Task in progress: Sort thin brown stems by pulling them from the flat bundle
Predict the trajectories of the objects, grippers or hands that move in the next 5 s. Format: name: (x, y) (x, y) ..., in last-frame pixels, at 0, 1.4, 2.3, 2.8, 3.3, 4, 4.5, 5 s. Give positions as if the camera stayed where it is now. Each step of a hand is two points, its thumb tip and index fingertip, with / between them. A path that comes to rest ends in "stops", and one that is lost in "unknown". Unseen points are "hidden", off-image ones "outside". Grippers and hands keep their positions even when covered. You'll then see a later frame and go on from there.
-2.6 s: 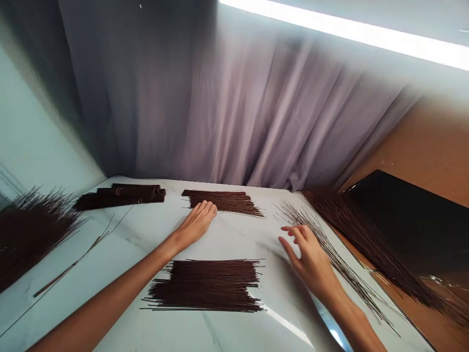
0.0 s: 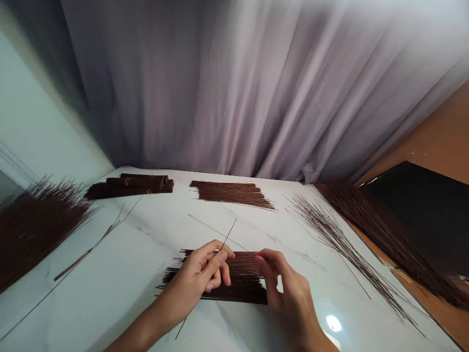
thin brown stem: (214, 262) (219, 252) (221, 259) (234, 283) (249, 315) (237, 292) (225, 272) (230, 278)
thin brown stem: (221, 235) (219, 240) (221, 246) (237, 260) (246, 289) (232, 270) (221, 259) (224, 273)
left hand: (229, 249)/(233, 263) (227, 241)/(228, 263) (229, 249)/(228, 278) (247, 272)/(237, 301) (260, 312)/(246, 343) (246, 280)/(241, 318) (232, 265)/(230, 294) (235, 269)/(230, 281)
right hand: (264, 262)/(259, 261) (252, 268)/(246, 270) (253, 267)/(252, 281) (267, 282)/(263, 291) (263, 268)/(258, 278) (255, 271)/(257, 285) (261, 283)/(261, 300) (255, 288)/(254, 301)

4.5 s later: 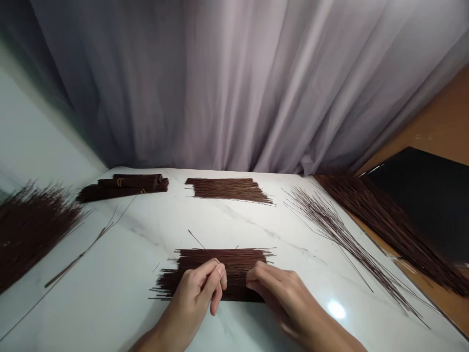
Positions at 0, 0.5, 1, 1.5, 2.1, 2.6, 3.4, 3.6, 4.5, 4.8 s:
thin brown stem: (218, 272) (223, 278) (229, 286) (230, 287) (229, 284) (228, 282) (226, 276) (228, 282) (226, 274) (217, 263)
thin brown stem: (214, 259) (218, 273) (216, 275) (219, 279) (228, 279) (235, 278) (242, 277) (248, 276) (256, 268) (245, 249)
left hand: (225, 264)/(224, 294) (228, 268)/(225, 280) (235, 279)/(228, 294) (233, 280)/(222, 292) (246, 295)/(235, 304) (234, 276)/(224, 291) (232, 272)/(222, 287) (236, 278)/(225, 293) (235, 272)/(228, 290) (226, 256)/(228, 264)
right hand: (256, 281)/(256, 299) (249, 288)/(249, 301) (268, 259)/(268, 271) (284, 253)/(282, 260) (248, 271)/(230, 259) (276, 263)/(253, 261) (278, 244)/(275, 237) (284, 243)/(281, 232) (298, 234)/(292, 225) (263, 255)/(260, 268)

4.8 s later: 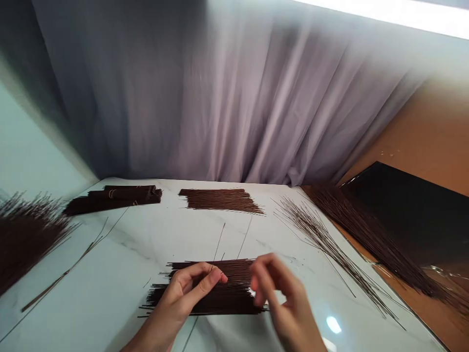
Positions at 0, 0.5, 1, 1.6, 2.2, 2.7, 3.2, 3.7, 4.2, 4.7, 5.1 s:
thin brown stem: (237, 259) (292, 251) (330, 246) hidden hidden hidden hidden hidden hidden hidden hidden
thin brown stem: hidden hidden hidden hidden (204, 256) (203, 265) (198, 266) (223, 330) (218, 298) (208, 280) (225, 299)
thin brown stem: hidden hidden hidden hidden hidden (210, 244) (200, 253) (221, 298) (214, 278) (207, 263) (222, 280)
left hand: (219, 266)/(221, 275) (216, 275)/(219, 267) (213, 274)/(217, 283) (208, 274)/(219, 279) (200, 255)/(202, 270) (207, 259)/(209, 269) (208, 255)/(210, 269) (233, 328)/(227, 350) (223, 289)/(217, 312) (219, 267)/(217, 287) (233, 289)/(227, 317)
right hand: (254, 264)/(252, 278) (277, 250)/(275, 265) (319, 237)/(321, 234) (245, 209)/(243, 205) (238, 206)/(239, 200) (240, 271)/(236, 272) (232, 277)/(225, 276) (234, 281)/(238, 297) (231, 296)/(233, 314) (239, 288)/(241, 306) (250, 268)/(243, 275)

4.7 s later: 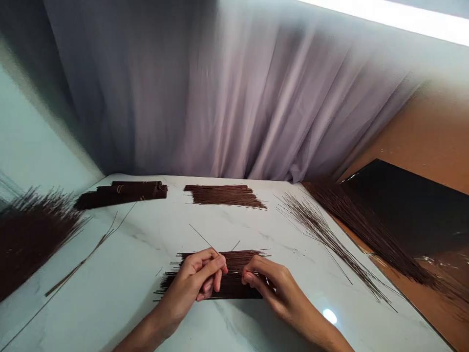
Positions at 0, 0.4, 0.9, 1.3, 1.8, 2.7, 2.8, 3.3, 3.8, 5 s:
thin brown stem: (218, 267) (235, 283) (226, 269) (224, 272) (227, 279) (230, 281) (227, 277) (227, 274) (226, 271) hidden
thin brown stem: (216, 252) (232, 267) (221, 258) (216, 265) (220, 272) (236, 271) (234, 267) (242, 272) (240, 268) (321, 238)
left hand: (228, 255)/(227, 273) (242, 274)/(237, 299) (227, 258)/(228, 280) (231, 261)/(226, 274) (234, 270)/(228, 281) (239, 278)/(227, 287) (236, 273)/(227, 282) (233, 268)/(228, 281) (236, 265)/(230, 280) (218, 264)/(224, 270)
right hand: (247, 274)/(249, 290) (258, 256)/(252, 262) (253, 268)/(253, 279) (253, 272)/(248, 278) (273, 249)/(271, 256) (261, 260)/(243, 257) (260, 260)/(245, 259) (271, 239)/(275, 230) (263, 245)/(264, 235) (313, 234)/(313, 237)

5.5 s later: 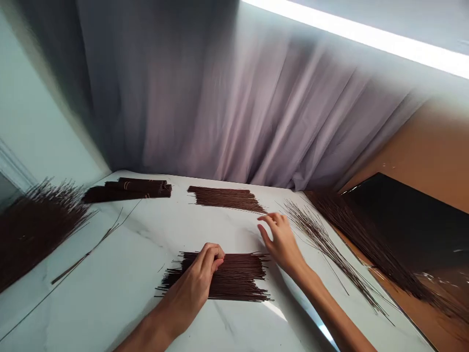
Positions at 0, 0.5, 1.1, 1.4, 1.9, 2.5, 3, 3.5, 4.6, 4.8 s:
thin brown stem: hidden hidden (221, 255) (216, 250) (212, 254) (214, 255) (210, 248) (213, 255) (224, 270) (230, 288)
thin brown stem: hidden hidden hidden (230, 209) (209, 242) (212, 243) (204, 239) (207, 244) (221, 255) (225, 267)
thin brown stem: hidden hidden hidden (232, 216) (245, 217) (237, 214) hidden hidden hidden hidden
left hand: (219, 260)/(229, 265) (225, 267)/(231, 275) (218, 255)/(224, 265) (216, 249)/(218, 261) (219, 245)/(218, 259) (222, 247)/(220, 260) (214, 241)/(215, 256) (219, 245)/(218, 261) (231, 262)/(227, 281) (239, 279)/(233, 298)
right hand: (262, 223)/(258, 219) (234, 205)/(235, 198) (258, 203)/(249, 202) (256, 205)/(250, 205) (240, 269)/(233, 268) (241, 213)/(242, 216) (231, 248)/(230, 260) (236, 262)/(233, 273) (250, 283)/(242, 292) (243, 263)/(244, 276)

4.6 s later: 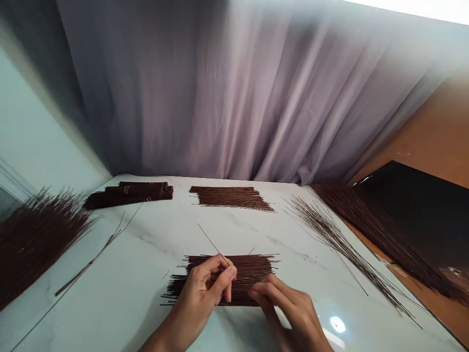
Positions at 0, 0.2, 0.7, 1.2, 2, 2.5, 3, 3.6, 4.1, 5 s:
thin brown stem: (230, 276) (238, 295) (218, 283) (216, 287) (214, 282) (226, 296) (221, 306) (222, 311) (225, 303) (230, 289)
thin brown stem: (226, 259) (231, 273) (223, 257) (224, 257) (214, 265) (225, 282) (224, 281) (225, 284) (232, 283) (244, 282)
left hand: (237, 267)/(234, 288) (247, 286)/(241, 306) (231, 259)/(231, 278) (233, 261)/(230, 279) (235, 264)/(228, 278) (245, 279)/(236, 295) (246, 276)/(237, 294) (245, 279)/(238, 295) stops
right hand: (259, 289)/(251, 298) (250, 267)/(252, 281) (247, 273)/(248, 288) (258, 265)/(246, 268) (267, 259)/(264, 266) (276, 254)/(263, 248) (266, 252)/(258, 238) (276, 232)/(268, 228) (234, 287)/(218, 271) unknown

